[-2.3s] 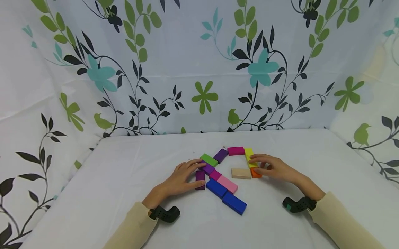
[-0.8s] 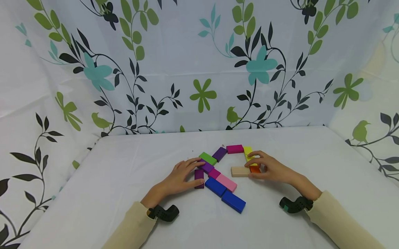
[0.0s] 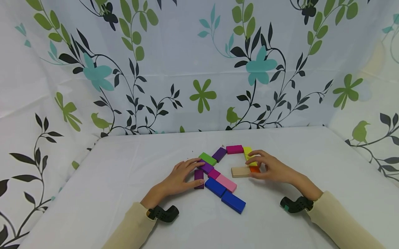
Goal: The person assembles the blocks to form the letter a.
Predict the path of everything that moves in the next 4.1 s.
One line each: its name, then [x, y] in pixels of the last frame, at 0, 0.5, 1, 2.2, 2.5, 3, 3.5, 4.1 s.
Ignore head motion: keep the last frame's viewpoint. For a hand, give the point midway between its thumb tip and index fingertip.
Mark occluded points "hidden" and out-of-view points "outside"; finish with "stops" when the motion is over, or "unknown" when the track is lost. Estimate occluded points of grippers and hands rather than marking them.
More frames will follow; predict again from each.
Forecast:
right hand: [245, 170] [243, 168] [235, 174] [225, 192] stops

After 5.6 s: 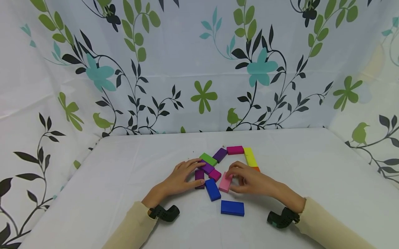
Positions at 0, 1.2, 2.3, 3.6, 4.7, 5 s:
right hand: [224, 184] [227, 204] [231, 213] [228, 208] stops

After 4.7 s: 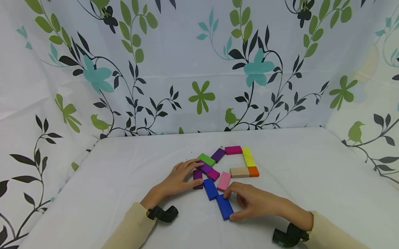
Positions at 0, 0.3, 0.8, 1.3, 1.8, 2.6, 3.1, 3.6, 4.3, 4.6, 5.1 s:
right hand: [224, 207] [224, 207] [224, 208] [223, 206] [222, 205] [222, 201] [219, 197] [213, 190] [203, 188] [199, 189] [198, 190]

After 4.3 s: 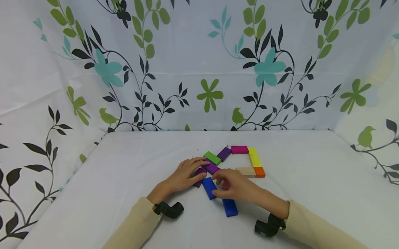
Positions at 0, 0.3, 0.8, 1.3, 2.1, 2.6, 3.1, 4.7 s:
blue block: [210, 188] [210, 188] [211, 188] [211, 189] [215, 191] [224, 193] [231, 192] [255, 194]
right hand: [209, 186] [205, 187] [204, 188] [205, 189] [209, 190] [217, 192] [224, 191] [248, 192]

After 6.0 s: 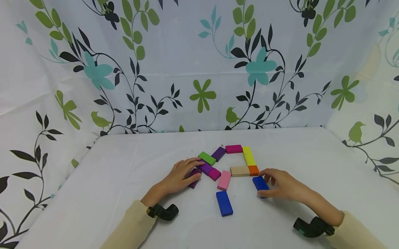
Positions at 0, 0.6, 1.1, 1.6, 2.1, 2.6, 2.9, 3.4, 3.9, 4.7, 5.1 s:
right hand: [254, 185] [255, 183] [256, 182] [257, 181] [258, 174] [253, 171] stops

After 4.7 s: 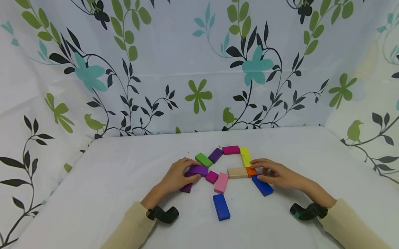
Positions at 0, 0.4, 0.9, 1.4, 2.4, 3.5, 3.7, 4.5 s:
bright violet block: [198, 170] [197, 170] [197, 168] [200, 170] [212, 178] [228, 193] [232, 196] [242, 209]
left hand: [198, 171] [196, 170] [195, 169] [199, 170] [210, 178] [228, 193] [231, 196] [240, 210]

